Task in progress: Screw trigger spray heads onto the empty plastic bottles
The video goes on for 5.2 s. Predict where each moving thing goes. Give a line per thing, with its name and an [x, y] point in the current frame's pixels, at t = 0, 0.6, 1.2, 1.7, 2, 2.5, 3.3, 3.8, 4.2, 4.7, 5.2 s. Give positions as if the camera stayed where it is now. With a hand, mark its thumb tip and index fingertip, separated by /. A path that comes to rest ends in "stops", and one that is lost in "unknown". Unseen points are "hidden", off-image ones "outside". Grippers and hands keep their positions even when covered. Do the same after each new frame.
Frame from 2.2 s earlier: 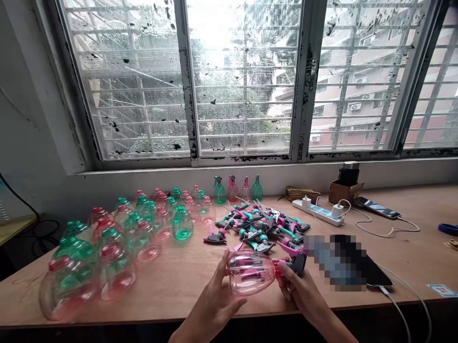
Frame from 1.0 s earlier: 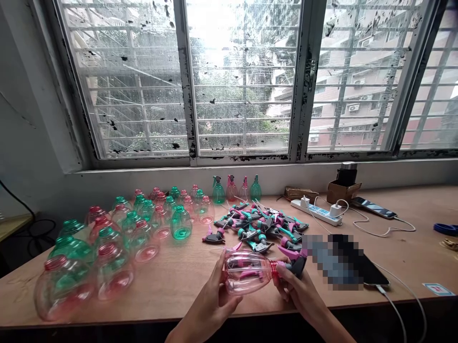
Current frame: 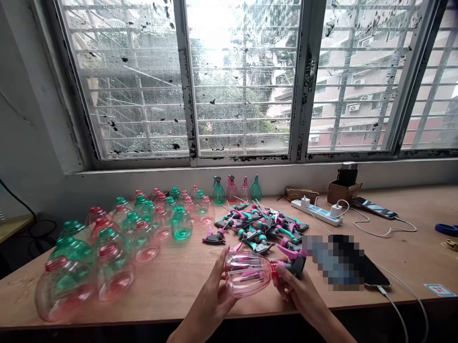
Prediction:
left hand: [238, 290]/[225, 248] [238, 297]/[225, 249] [243, 300]/[226, 248] stops

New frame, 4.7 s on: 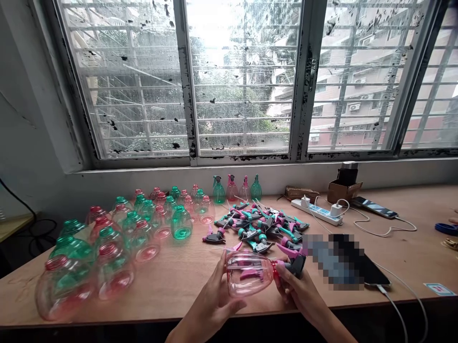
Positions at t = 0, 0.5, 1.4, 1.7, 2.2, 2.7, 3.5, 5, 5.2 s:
left hand: [243, 301]/[225, 247] [241, 299]/[221, 246] [237, 292]/[225, 248] [241, 301]/[223, 248] [237, 291]/[224, 248] [241, 302]/[225, 247] [237, 293]/[222, 248] [242, 303]/[222, 248] [238, 295]/[224, 250]

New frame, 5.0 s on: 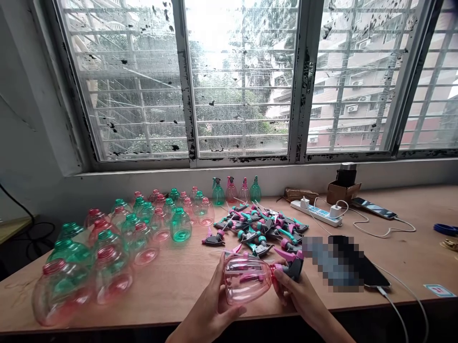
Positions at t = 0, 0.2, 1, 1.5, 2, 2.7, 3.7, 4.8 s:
left hand: [241, 306]/[221, 250] [237, 298]/[223, 252] [240, 306]/[220, 251] [240, 303]/[221, 251] [240, 301]/[220, 250] [240, 300]/[221, 250] [241, 306]/[221, 252] [239, 297]/[221, 250]

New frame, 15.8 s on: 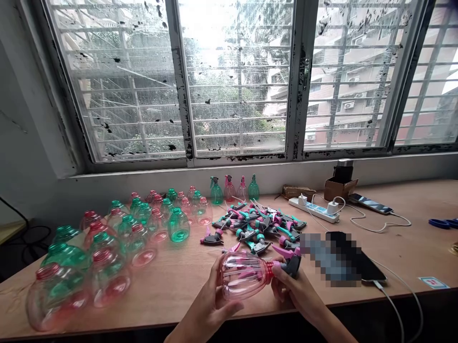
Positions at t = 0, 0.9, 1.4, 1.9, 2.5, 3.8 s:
left hand: [240, 303]/[224, 248] [239, 305]/[219, 251] [235, 296]/[220, 252] [234, 295]/[221, 251] [236, 296]/[219, 251] [234, 291]/[221, 250]

